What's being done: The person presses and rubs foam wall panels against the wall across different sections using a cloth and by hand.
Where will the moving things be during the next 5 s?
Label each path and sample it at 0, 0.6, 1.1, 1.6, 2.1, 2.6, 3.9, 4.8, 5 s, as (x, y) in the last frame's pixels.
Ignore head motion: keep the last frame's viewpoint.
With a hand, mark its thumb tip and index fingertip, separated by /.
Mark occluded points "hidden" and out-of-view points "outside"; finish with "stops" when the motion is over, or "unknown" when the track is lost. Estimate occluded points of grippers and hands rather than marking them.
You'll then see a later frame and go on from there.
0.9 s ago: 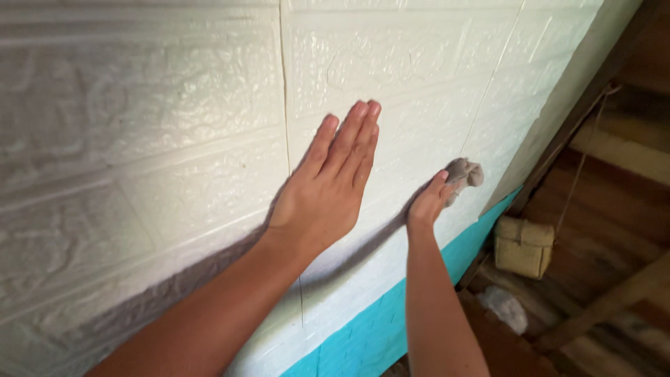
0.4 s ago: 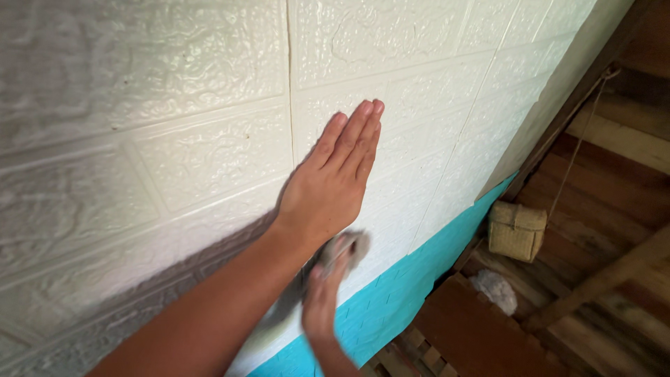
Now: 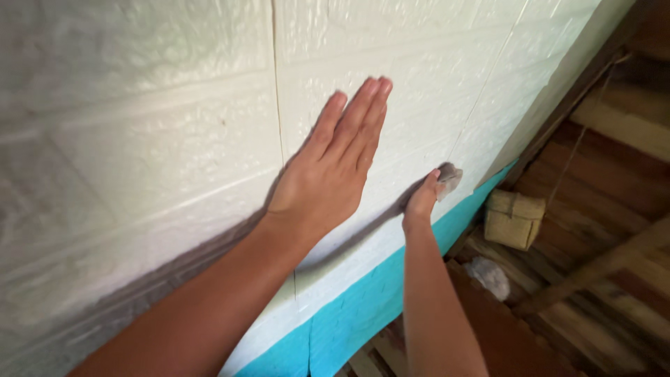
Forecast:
gray cloth: (448, 179) (396, 224) (422, 221) (381, 258) (429, 236) (297, 321) (549, 126) outside outside
left hand: (356, 157)/(378, 99) (398, 222)/(406, 183) (394, 211)/(407, 176) (388, 244)/(389, 212) (382, 255)/(389, 224) (366, 249)/(378, 215) (492, 23)/outside outside outside
right hand: (436, 174)/(440, 179) (354, 244)/(357, 227) (413, 212)/(422, 208) (339, 260)/(349, 244) (416, 237)/(429, 233) (292, 327)/(288, 318) (634, 96)/(575, 86) outside outside

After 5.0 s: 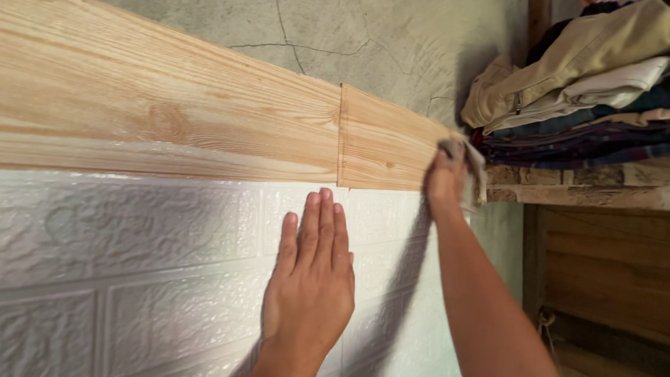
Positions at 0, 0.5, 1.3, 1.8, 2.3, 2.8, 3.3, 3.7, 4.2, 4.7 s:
gray cloth: (465, 165) (398, 141) (371, 241) (459, 268) (377, 340) (457, 321) outside (439, 366) outside (403, 376)
left hand: (348, 256)/(332, 205) (341, 266)/(333, 212) (346, 265)/(325, 216) (347, 313)/(325, 259) (345, 322)/(326, 263) (336, 331)/(313, 268) outside/(328, 310) outside/(313, 349) outside/(321, 347) outside/(339, 363)
right hand: (440, 152)/(457, 140) (377, 160)/(379, 126) (346, 275)/(351, 233) (439, 269)/(451, 260) (333, 368)/(353, 319) (437, 327)/(451, 318) outside outside/(435, 368) outside outside/(385, 364)

